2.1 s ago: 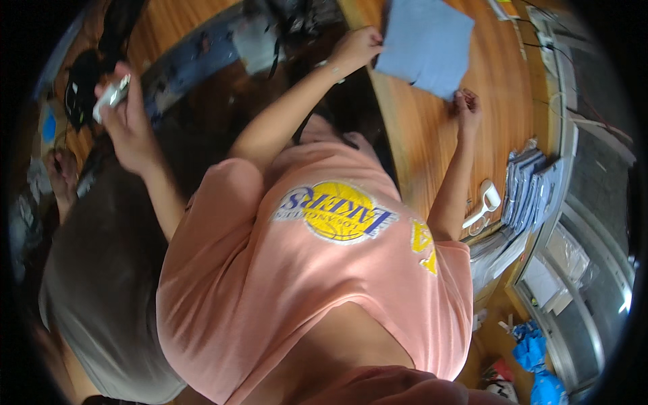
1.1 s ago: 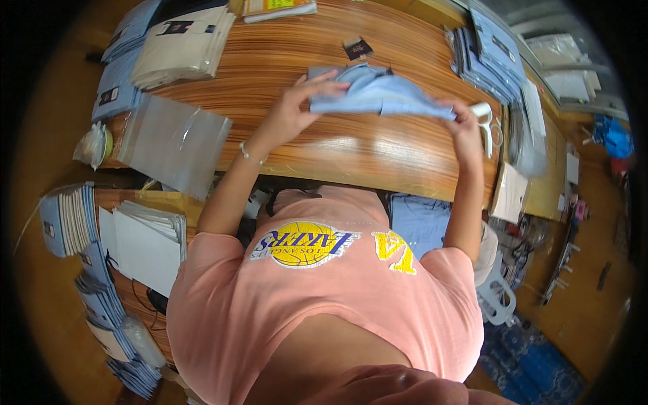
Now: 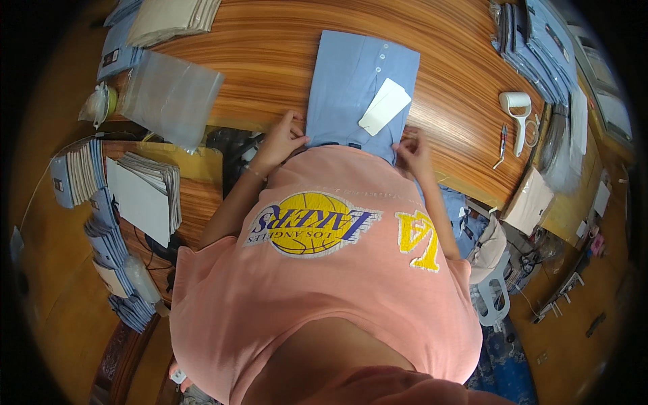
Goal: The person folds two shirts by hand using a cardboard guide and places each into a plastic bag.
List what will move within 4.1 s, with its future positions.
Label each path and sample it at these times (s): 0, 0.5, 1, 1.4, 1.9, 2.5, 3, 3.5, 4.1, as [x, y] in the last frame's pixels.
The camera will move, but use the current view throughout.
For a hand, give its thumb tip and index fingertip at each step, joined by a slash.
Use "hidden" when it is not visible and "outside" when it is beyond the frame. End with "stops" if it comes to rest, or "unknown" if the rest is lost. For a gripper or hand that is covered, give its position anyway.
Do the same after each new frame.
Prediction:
clear plastic bag: [172, 97] [172, 97] [172, 97] [167, 101] [176, 90] [147, 100] [305, 1] outside outside
left hand: [308, 134]/[305, 122] [374, 116]/[368, 102] [359, 124]/[360, 110] [172, 93]/[156, 96] [184, 92]/[181, 92] [146, 111]/[149, 107] [238, 2]/outside [332, 7]/[339, 10] [329, 29]/[324, 28]
right hand: [397, 141]/[402, 132] [408, 97]/[414, 88] [389, 91]/[393, 82] [421, 97]/[431, 79] [232, 98]/[225, 88] [194, 95]/[186, 61] [338, 18]/[332, 22] [421, 36]/[416, 34] [410, 49]/[411, 48]

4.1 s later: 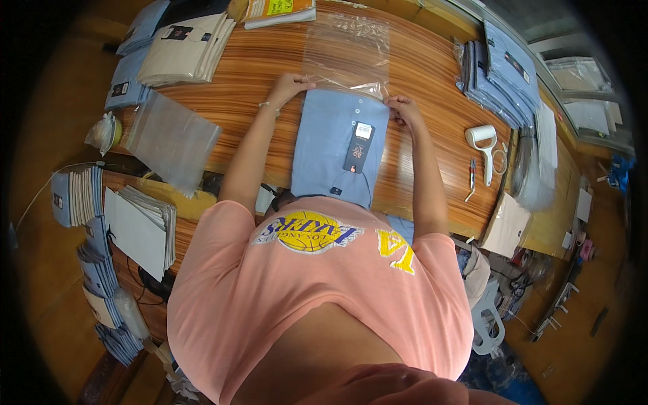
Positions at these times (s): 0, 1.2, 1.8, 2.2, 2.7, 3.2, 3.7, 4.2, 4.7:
clear plastic bag: [346, 57] [350, 62] [346, 65] [351, 81] [343, 111] [342, 116] [339, 132] [338, 140] [334, 146]
left hand: [314, 86]/[310, 84] [314, 97]/[313, 94] [309, 107]/[313, 95] [314, 119]/[311, 113] [299, 148]/[297, 142] [301, 151]/[298, 142] [297, 174]/[295, 159] [294, 176]/[289, 178] [291, 189]/[290, 186]
right hand: [384, 101]/[385, 100] [389, 105]/[388, 107] [383, 115]/[381, 110] [384, 136]/[382, 130] [374, 160]/[373, 157] [372, 161]/[374, 158] [371, 183]/[370, 176] [374, 187]/[377, 178] [363, 199]/[364, 193]

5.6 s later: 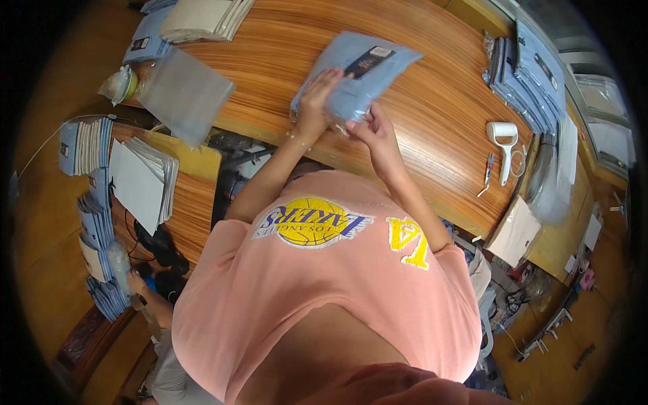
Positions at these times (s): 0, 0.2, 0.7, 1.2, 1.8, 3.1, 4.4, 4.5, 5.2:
folded light blue shirt with hang tag: [352, 77] [362, 66] stops
clear plastic bag: [352, 79] [362, 68] [364, 86] [363, 82] [361, 78] [358, 91] [359, 87] [359, 88] [363, 75]
left hand: [342, 105]/[340, 72] [341, 78]/[341, 75] [339, 142]/[343, 138] [350, 135]/[356, 119] [364, 149]/[365, 121] [311, 115]/[320, 112] [299, 101]/[306, 97] [299, 101]/[305, 97] [308, 94]/[311, 89]
right hand: [354, 124]/[356, 105] [380, 110]/[386, 104] [370, 121]/[371, 109] [370, 110]/[361, 86] [369, 105]/[362, 84] [303, 128]/[305, 125] [393, 143]/[391, 138] [391, 143]/[389, 137] [384, 130]/[387, 128]

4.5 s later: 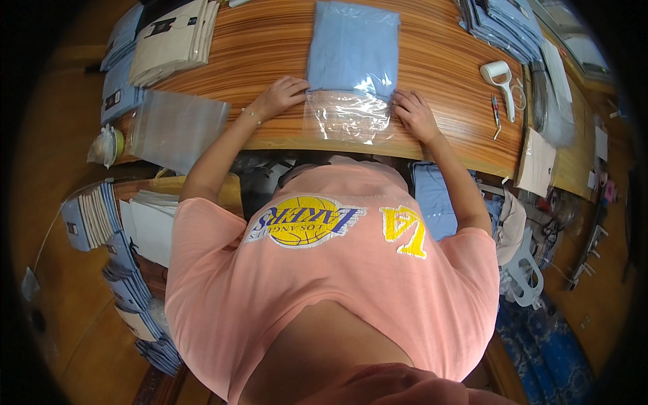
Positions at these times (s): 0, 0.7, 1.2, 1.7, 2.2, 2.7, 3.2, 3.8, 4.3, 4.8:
clear plastic bag: [353, 69] [353, 55] [352, 48] [352, 47] [353, 46] [354, 41] [352, 42] [350, 43] [351, 40] [358, 48]
left hand: [298, 99]/[303, 94] [306, 89]/[307, 84] [307, 55]/[306, 60] [310, 57]/[305, 55] [313, 47]/[311, 51] [310, 39]/[309, 43] [313, 43]/[309, 45] [311, 61]/[308, 44] [321, 79]/[320, 51] [316, 3]/outside
right hand: [400, 113]/[397, 107] [390, 102]/[392, 99] [398, 68]/[396, 67] [393, 67]/[396, 68] [392, 55]/[391, 60] [399, 48]/[401, 55] [393, 48]/[400, 51] [389, 64]/[394, 52] [386, 77]/[386, 62] [390, 4]/outside

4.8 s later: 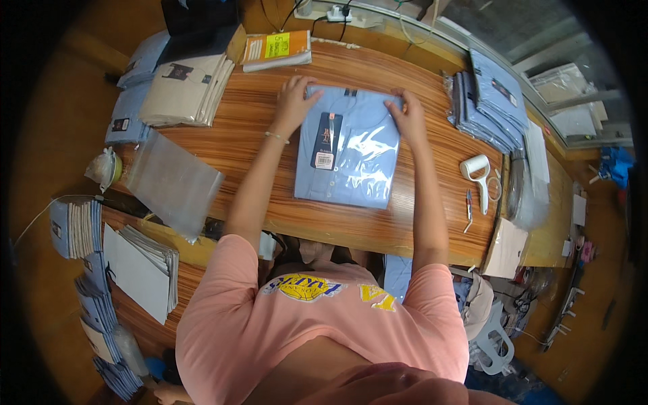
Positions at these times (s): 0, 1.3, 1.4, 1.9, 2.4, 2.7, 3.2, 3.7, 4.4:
folded light blue shirt with hang tag: [348, 146] [340, 152] [341, 154] [343, 153] [332, 157] [341, 172] [295, 183] [111, 43] [146, 55]
clear plastic bag: [348, 146] [340, 152] [341, 154] [343, 153] [332, 157] [341, 172] [295, 183] [111, 43] [146, 55]
left hand: [320, 93]/[313, 79] [353, 121]/[347, 111] [353, 121]/[346, 111] [342, 112]/[335, 96] [329, 118]/[317, 100] [317, 129]/[308, 123] [246, 203]/[247, 189] [88, 83]/[85, 80] [134, 61]/[118, 82]

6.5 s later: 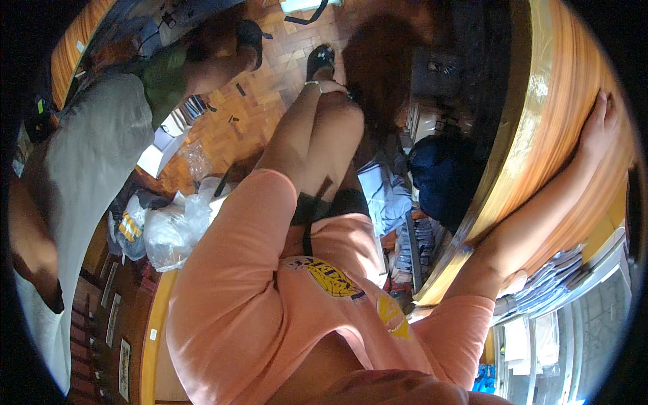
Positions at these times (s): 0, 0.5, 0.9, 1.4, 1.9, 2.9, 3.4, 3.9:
left hand: [346, 90]/[335, 85] [316, 109]/[308, 106] [326, 103]/[314, 98] [347, 94]/[346, 96] [344, 57]/[331, 52] [479, 66]/[477, 47] [516, 74]/[514, 57] [515, 72]/[515, 57]

